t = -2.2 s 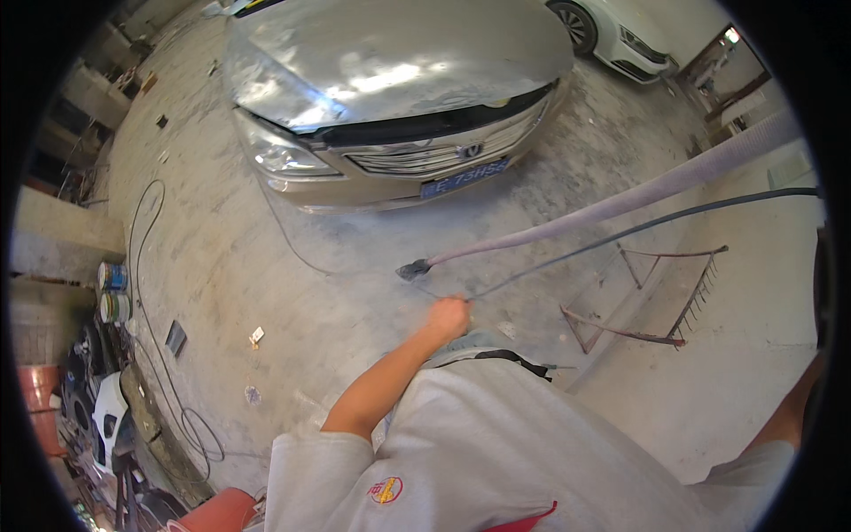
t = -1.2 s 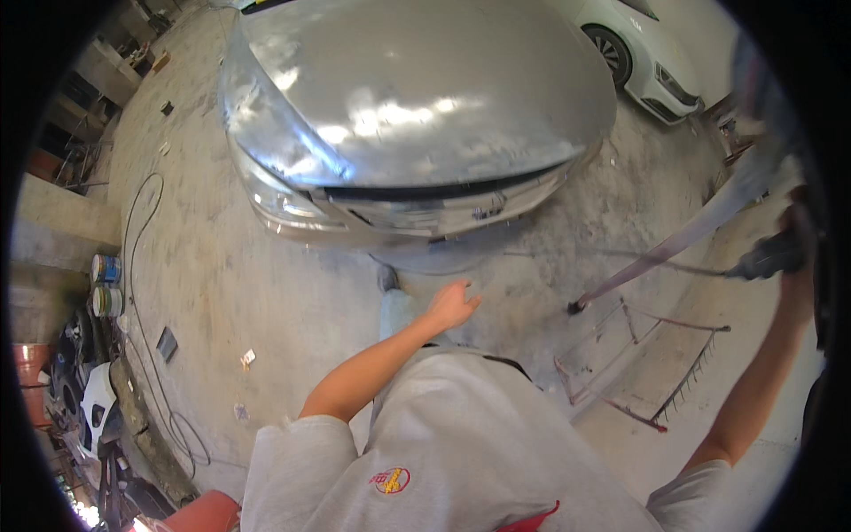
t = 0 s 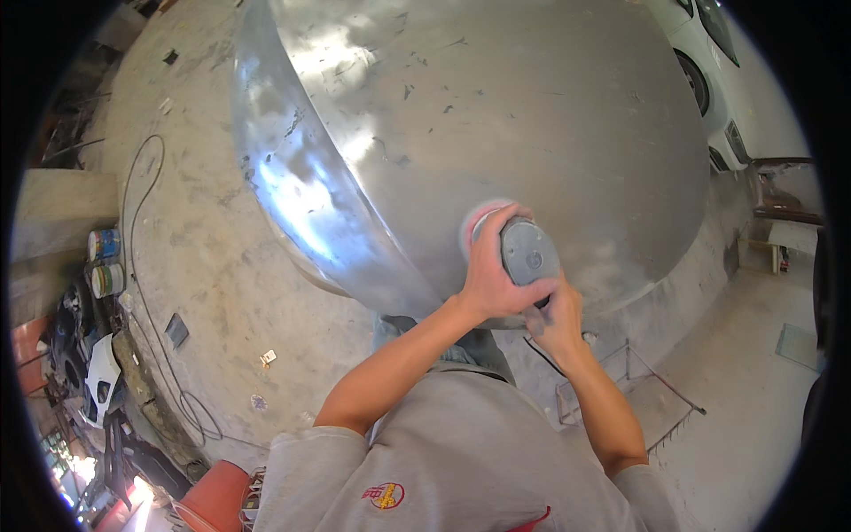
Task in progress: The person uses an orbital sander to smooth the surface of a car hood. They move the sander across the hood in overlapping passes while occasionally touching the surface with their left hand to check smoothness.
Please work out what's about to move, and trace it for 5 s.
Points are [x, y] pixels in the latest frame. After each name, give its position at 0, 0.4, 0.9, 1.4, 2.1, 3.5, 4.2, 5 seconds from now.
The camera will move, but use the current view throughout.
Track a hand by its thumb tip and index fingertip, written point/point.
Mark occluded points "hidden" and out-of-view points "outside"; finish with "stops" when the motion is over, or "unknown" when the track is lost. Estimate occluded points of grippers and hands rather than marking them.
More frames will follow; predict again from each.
grey orbital sander with hose and cord: [513, 246] [458, 187] [451, 203] [451, 203] [459, 176] [422, 246] [442, 266] [473, 245]
left hand: [553, 284]/[512, 204] [500, 227]/[437, 145] [497, 237]/[431, 138] [485, 242]/[422, 154] [503, 218]/[442, 130] [453, 298]/[388, 196] [463, 308]/[421, 222] [484, 290]/[475, 190]
right hand: [519, 297]/[535, 275] [474, 259]/[489, 219] [469, 264]/[480, 216] [472, 298]/[488, 242] [478, 259]/[488, 244] [433, 319]/[458, 274] [439, 316]/[462, 289] [452, 308]/[467, 306]

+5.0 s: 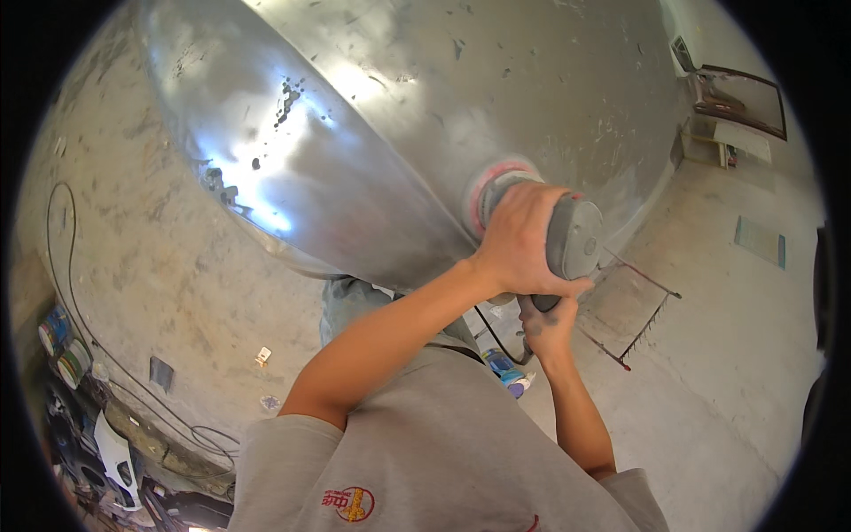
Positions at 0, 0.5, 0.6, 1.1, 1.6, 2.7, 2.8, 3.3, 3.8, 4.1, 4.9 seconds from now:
grey orbital sander with hose and cord: [543, 223] [548, 226] [536, 214] [550, 215] [482, 230] [469, 264] [449, 240] [491, 189] [500, 175] [497, 184] [515, 83]
left hand: [580, 278]/[571, 186] [579, 277]/[577, 188] [565, 266]/[554, 175] [567, 268]/[550, 173] [518, 282]/[467, 183] [510, 324]/[467, 224] [508, 307]/[452, 205] [549, 244]/[507, 135] [552, 238]/[509, 129] [551, 236]/[509, 127] [582, 138]/[519, 40]
right hand: [516, 280]/[527, 274] [517, 284]/[532, 270] [510, 284]/[525, 266] [524, 282]/[541, 262] [485, 309]/[503, 276] [487, 339]/[500, 298] [485, 328]/[498, 287] [497, 271]/[512, 245] [505, 277]/[507, 259] [505, 264]/[506, 245] [529, 186]/[543, 168]

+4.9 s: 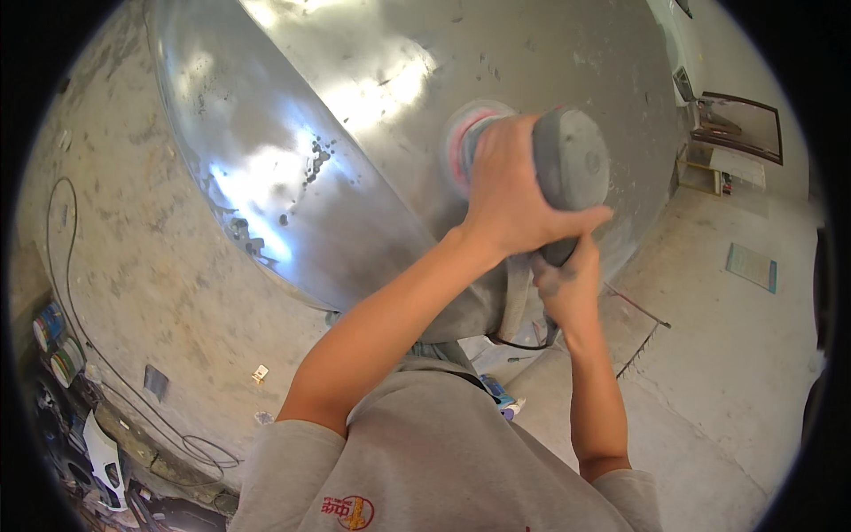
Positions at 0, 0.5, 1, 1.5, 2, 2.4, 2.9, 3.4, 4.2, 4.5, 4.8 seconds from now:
grey orbital sander with hose and cord: [535, 157] [525, 122] [541, 92] [510, 48] [476, 18] [486, 31] [458, 58] [459, 85] [511, 103] [484, 119] [480, 128]
left hand: [590, 219]/[546, 122] [584, 175]/[523, 78] [603, 136]/[533, 58] [461, 32]/[410, 5] [362, 55]/[326, 19] [352, 70]/[325, 34] [345, 59]/[319, 27] [360, 12]/outside [361, 6]/outside stops
right hand: [535, 252]/[550, 235] [536, 218]/[547, 188] [547, 161]/[547, 127] [517, 75]/[525, 58] [490, 65]/[505, 47] [500, 79]/[524, 64] [479, 113]/[499, 96] [471, 138]/[486, 122] [499, 174]/[511, 161] [487, 175]/[507, 164] [484, 160]/[503, 148]

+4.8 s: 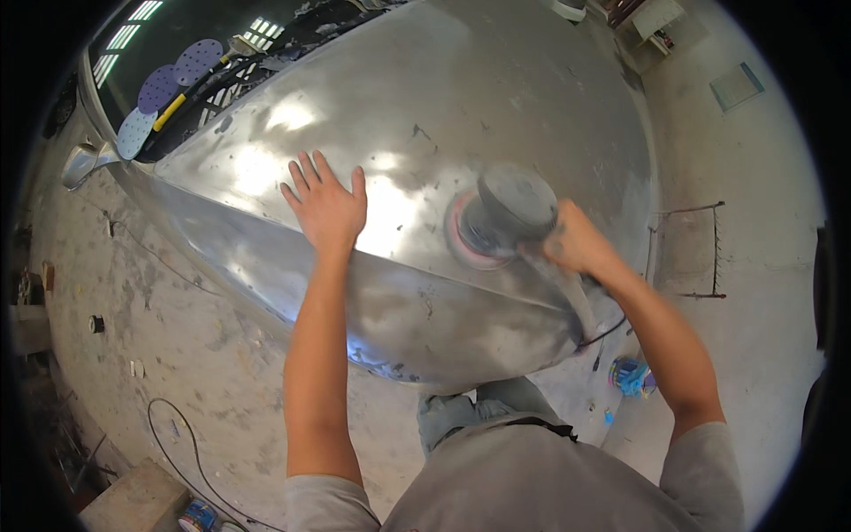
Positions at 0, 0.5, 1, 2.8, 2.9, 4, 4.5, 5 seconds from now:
grey orbital sander with hose and cord: [503, 214] [474, 155] [465, 102] [457, 101] [459, 103] [452, 80] [466, 84] [468, 106]
right hand: [520, 235]/[523, 215] [494, 188]/[506, 184] [479, 137]/[499, 146] [511, 140]/[523, 145] [510, 139]/[522, 144] [490, 105]/[498, 112] [509, 108]/[512, 114] [509, 134]/[517, 136]

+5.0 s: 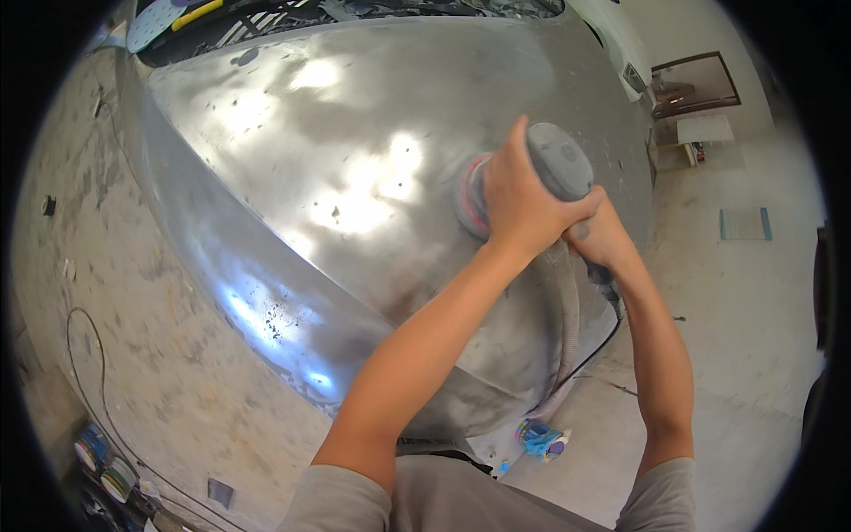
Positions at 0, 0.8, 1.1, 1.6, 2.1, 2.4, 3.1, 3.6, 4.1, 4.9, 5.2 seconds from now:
grey orbital sander with hose and cord: [529, 176] [508, 173] [552, 161] [549, 194] [539, 185] [509, 80] [546, 278] [549, 262] [549, 280] [536, 282] [536, 253]
left hand: [592, 193]/[516, 116] [567, 199]/[488, 119] [602, 195]/[553, 111] [598, 236]/[549, 141] [589, 220]/[540, 126] [561, 96]/[502, 32] [591, 314]/[558, 222] [591, 310]/[562, 222] [591, 308]/[561, 219] [581, 309]/[542, 218] [572, 292]/[536, 209]
right hand: [553, 225]/[558, 228] [536, 221]/[538, 220] [562, 210]/[564, 215] [556, 271]/[577, 236] [559, 255]/[573, 212] [532, 150]/[544, 112] [555, 345]/[577, 305] [551, 343]/[564, 317] [556, 333]/[573, 303] [547, 332]/[564, 302] [545, 328]/[561, 300]

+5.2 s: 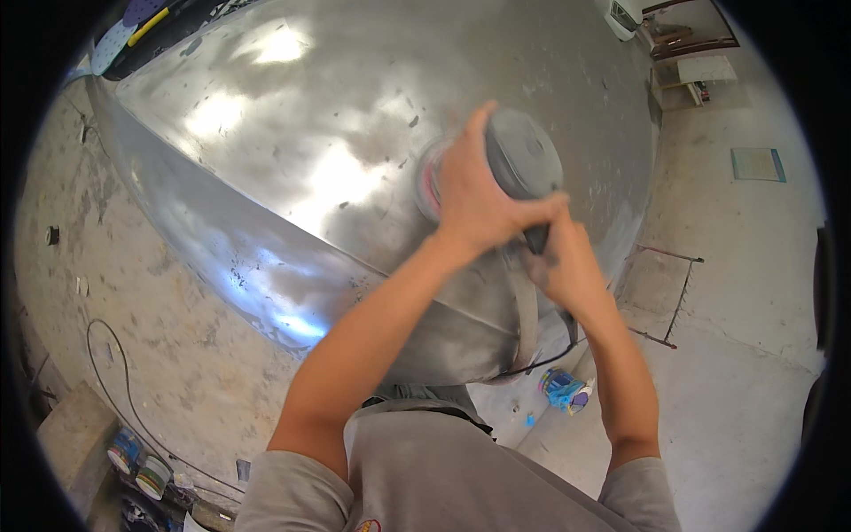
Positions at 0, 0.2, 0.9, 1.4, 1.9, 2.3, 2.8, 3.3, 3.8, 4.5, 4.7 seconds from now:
grey orbital sander with hose and cord: [499, 162] [538, 251] [532, 183] [525, 144] [496, 156] [517, 229] [527, 246] [521, 231] [506, 155] [505, 176] [465, 106]
left hand: [547, 201]/[484, 112] [581, 291]/[549, 199] [574, 227]/[532, 127] [559, 182]/[514, 85] [543, 179]/[480, 83] [566, 274]/[510, 170] [575, 288]/[524, 190] [574, 277]/[518, 175] [562, 196]/[491, 99] [562, 214]/[487, 112] [532, 143]/[443, 60]
right hand: [527, 249]/[540, 215] [542, 312]/[553, 286] [539, 256]/[555, 224] [520, 229]/[549, 191] [518, 231]/[527, 202] [528, 300]/[545, 259] [539, 307]/[560, 280] [541, 314]/[553, 283] [533, 244]/[550, 210] [533, 256]/[545, 219] [511, 204]/[525, 161]

